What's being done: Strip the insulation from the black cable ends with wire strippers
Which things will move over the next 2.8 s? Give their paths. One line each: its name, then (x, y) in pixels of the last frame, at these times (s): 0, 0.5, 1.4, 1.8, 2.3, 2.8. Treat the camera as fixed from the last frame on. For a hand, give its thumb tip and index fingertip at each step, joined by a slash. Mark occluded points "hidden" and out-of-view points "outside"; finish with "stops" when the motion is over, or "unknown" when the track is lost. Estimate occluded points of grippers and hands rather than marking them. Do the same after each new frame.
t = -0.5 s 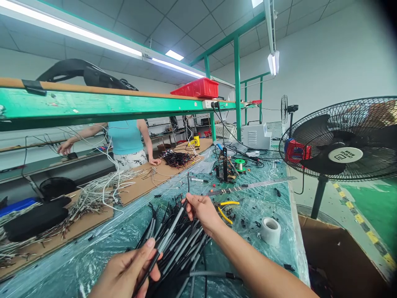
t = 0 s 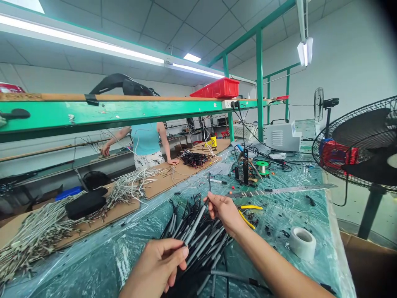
left hand: (191, 244)/(188, 264) (188, 236)/(183, 269) (191, 242)/(185, 272) (193, 245)/(185, 275) stops

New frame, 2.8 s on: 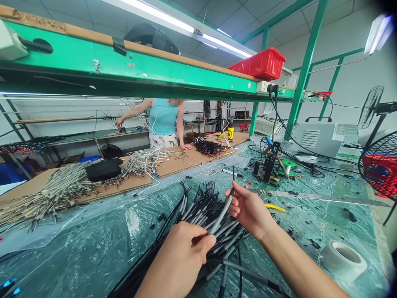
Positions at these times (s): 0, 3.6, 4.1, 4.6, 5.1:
bundle of grey-sleeved black cables: (211, 230) (208, 224) (199, 226) stops
right hand: (231, 180)/(227, 193) (229, 201)/(228, 192) (226, 223)/(226, 216) (226, 224)/(221, 223) (227, 228)/(223, 229)

